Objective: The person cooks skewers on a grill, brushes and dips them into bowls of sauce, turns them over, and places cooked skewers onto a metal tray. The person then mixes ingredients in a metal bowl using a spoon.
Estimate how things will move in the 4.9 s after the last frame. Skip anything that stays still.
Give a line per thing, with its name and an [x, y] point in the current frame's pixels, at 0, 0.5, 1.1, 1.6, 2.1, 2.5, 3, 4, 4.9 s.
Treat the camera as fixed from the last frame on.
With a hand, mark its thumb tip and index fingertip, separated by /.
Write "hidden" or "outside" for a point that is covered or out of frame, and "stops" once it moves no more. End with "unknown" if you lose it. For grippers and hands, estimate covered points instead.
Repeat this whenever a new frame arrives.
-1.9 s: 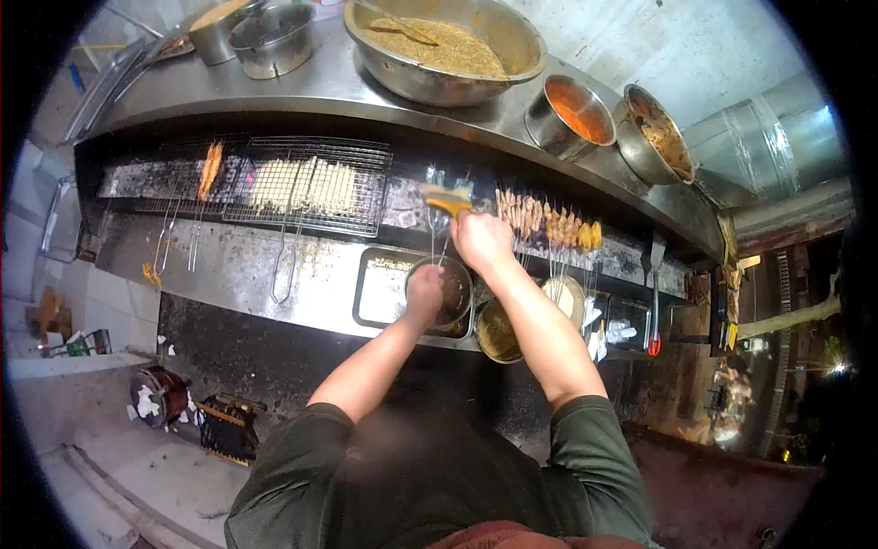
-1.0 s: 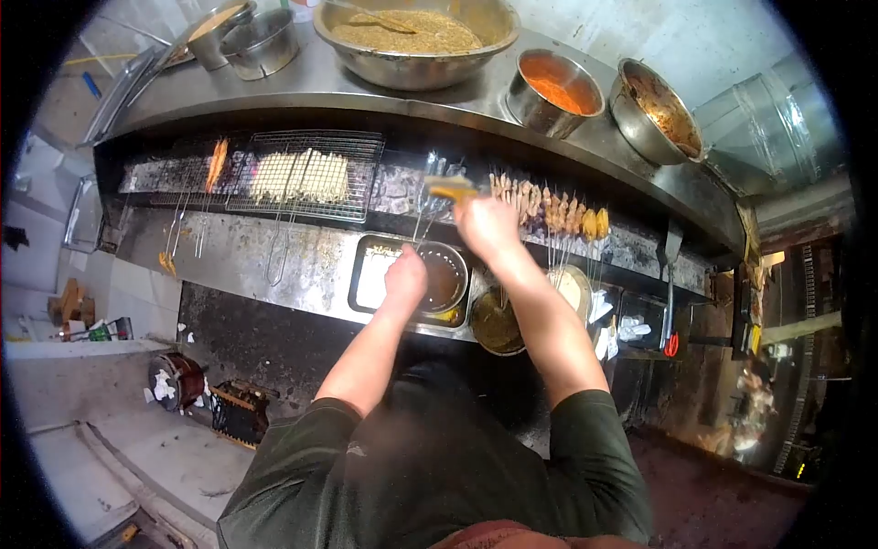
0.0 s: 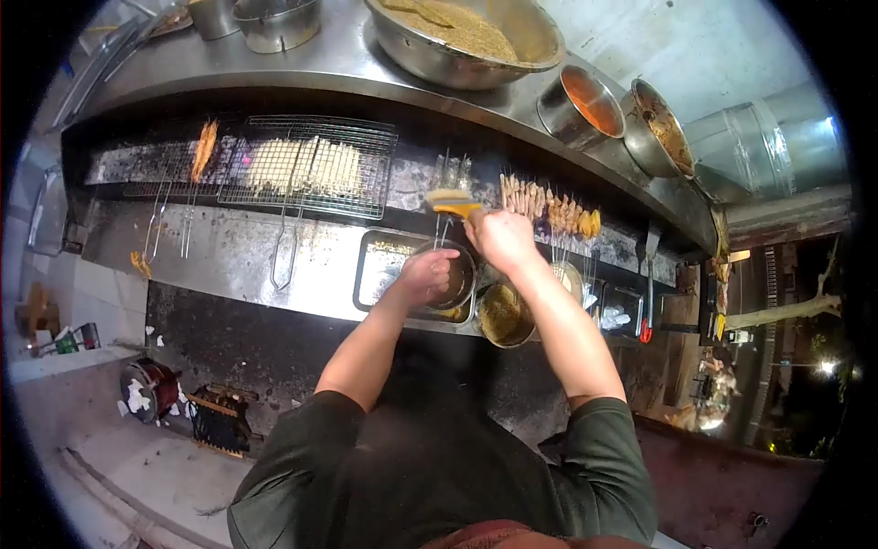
orange-handled basting brush: [456, 206] [452, 208] [446, 209] [453, 219] [481, 203] [515, 269] [396, 303] hidden hidden
left hand: [440, 253]/[454, 256] [434, 244]/[445, 251] [433, 247]/[440, 252] [433, 249]/[441, 253] [435, 248]/[441, 252] [434, 254]/[438, 264] [299, 354]/[295, 359] [150, 374]/[156, 381] [75, 351]/[80, 356]
right hand: [472, 221]/[482, 223] [474, 226]/[482, 225] [482, 213]/[485, 214] [473, 236]/[484, 237] [506, 234]/[513, 227] [533, 312]/[543, 304] [406, 342]/[411, 326] [305, 241]/[304, 251] [45, 220]/[42, 206]

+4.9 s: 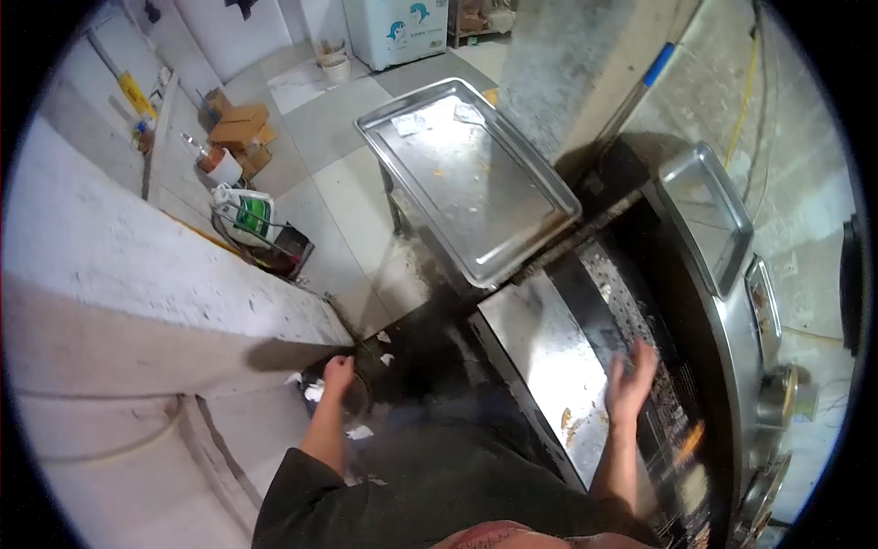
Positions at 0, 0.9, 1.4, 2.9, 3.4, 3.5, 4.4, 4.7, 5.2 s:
left hand: [350, 358]/[348, 363] [293, 201]/[287, 211] [322, 119]/[318, 125] [339, 120]/[335, 124] [343, 120]/[340, 125] [343, 120]/[339, 124] [439, 234]/[446, 235] [516, 409]/[519, 410] outside
right hand: [620, 357]/[638, 340] outside/[465, 20] [380, 1]/[384, 22] [391, 95]/[375, 103] [354, 245]/[341, 249] [334, 265]/[324, 270] [363, 422]/[361, 438] [413, 515]/[410, 523] [384, 517]/[382, 520]

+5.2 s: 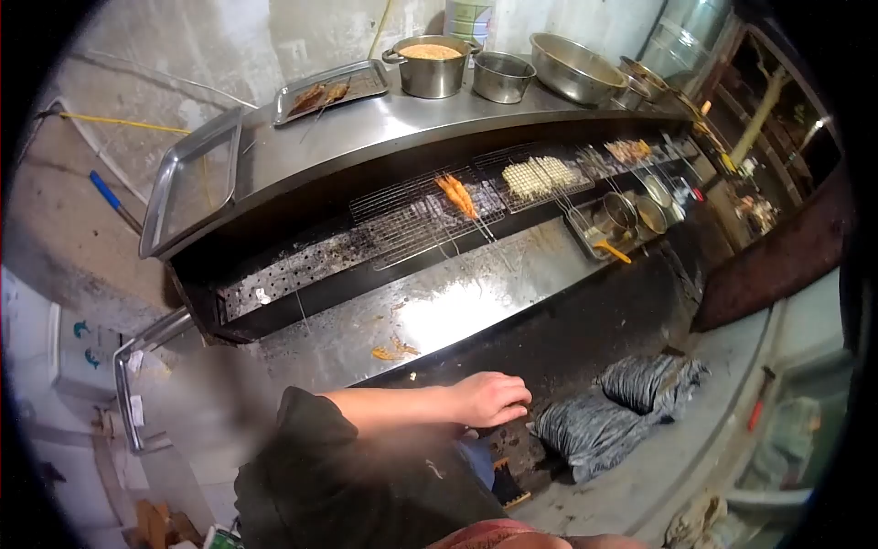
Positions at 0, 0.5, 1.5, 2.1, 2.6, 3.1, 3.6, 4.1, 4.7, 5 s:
dark brown cooked skewers: [318, 97] [318, 97] [316, 96] [393, 74] [393, 74] hidden hidden hidden hidden hidden
left hand: [522, 413]/[524, 402] [322, 147]/[314, 148] [278, 118]/[269, 130] [506, 156]/[487, 153] [610, 277]/[606, 275] [627, 243]/[623, 243] [620, 192]/[621, 196] [618, 194]/[615, 198] [622, 249]/[618, 251] [650, 234]/[647, 232]
right hand: [492, 524]/[499, 525] [623, 411]/[622, 417] [598, 366]/[601, 368] [655, 226]/[660, 221] [627, 193]/[625, 198] [621, 192]/[616, 194] [658, 219]/[653, 214] [650, 237]/[639, 229] [651, 232]/[647, 230] [665, 180]/[671, 169]

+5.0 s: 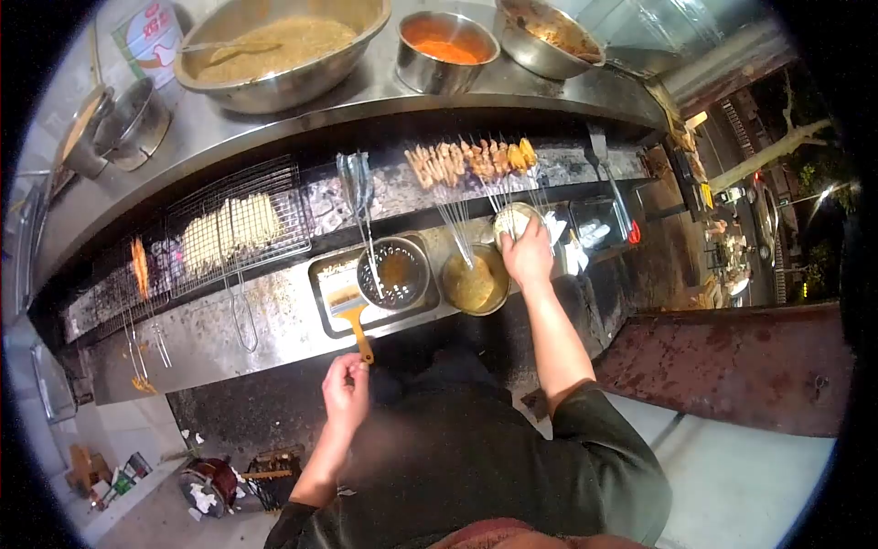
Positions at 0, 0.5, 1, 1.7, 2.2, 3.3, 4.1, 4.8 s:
bunch of browned meat chunk skewers: [484, 159] [501, 146] [494, 157] [492, 160] [497, 159] [482, 161] stops
left hand: [361, 366]/[358, 359] [473, 244]/[434, 236] [461, 231]/[449, 235] [465, 228]/[472, 234] [469, 231]/[469, 237] [459, 240]/[464, 245] [439, 258]/[445, 262] [438, 287]/[442, 289]
right hand: [508, 236]/[538, 216] [525, 215]/[515, 213] [509, 218]/[500, 221] [504, 218]/[498, 225] [547, 218]/[551, 203] [509, 227]/[508, 220] [512, 278]/[509, 269] [462, 284]/[463, 285]

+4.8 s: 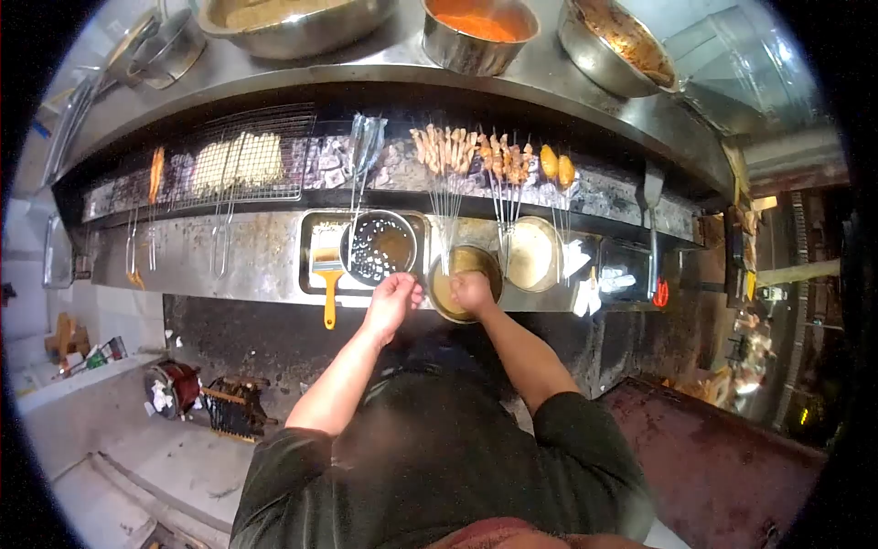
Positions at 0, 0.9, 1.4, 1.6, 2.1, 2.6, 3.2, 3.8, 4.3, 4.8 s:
left hand: [410, 277]/[416, 281] [449, 235]/[436, 239] [435, 229]/[448, 235] [440, 234]/[429, 237] [436, 232]/[445, 238] [428, 229]/[439, 236] [429, 230]/[416, 230] [422, 231]/[406, 220] [354, 216]/[364, 226] [352, 220]/[358, 224]
right hand: [452, 283]/[454, 284] [490, 121]/[485, 112] [451, 110]/[447, 101] [441, 112]/[437, 101] [452, 109]/[446, 96] [457, 108]/[452, 98] [467, 253]/[468, 256] [450, 296]/[449, 295] [454, 287]/[453, 284] [449, 290]/[449, 287]

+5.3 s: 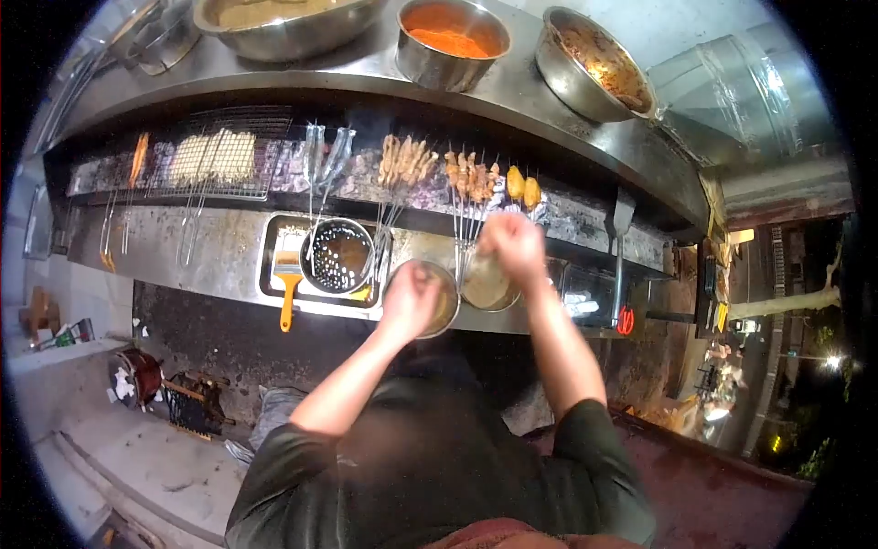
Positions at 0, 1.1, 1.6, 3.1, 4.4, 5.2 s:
left hand: [438, 285]/[421, 264] [460, 245]/[449, 244] [457, 241]/[446, 240] [447, 238]/[451, 247] [456, 243]/[468, 253] [448, 238]/[463, 248]
right hand: [489, 228]/[484, 228] [514, 158]/[508, 151] [507, 147]/[501, 140] [458, 273]/[461, 267] [524, 145]/[522, 137] [516, 139]/[513, 131]

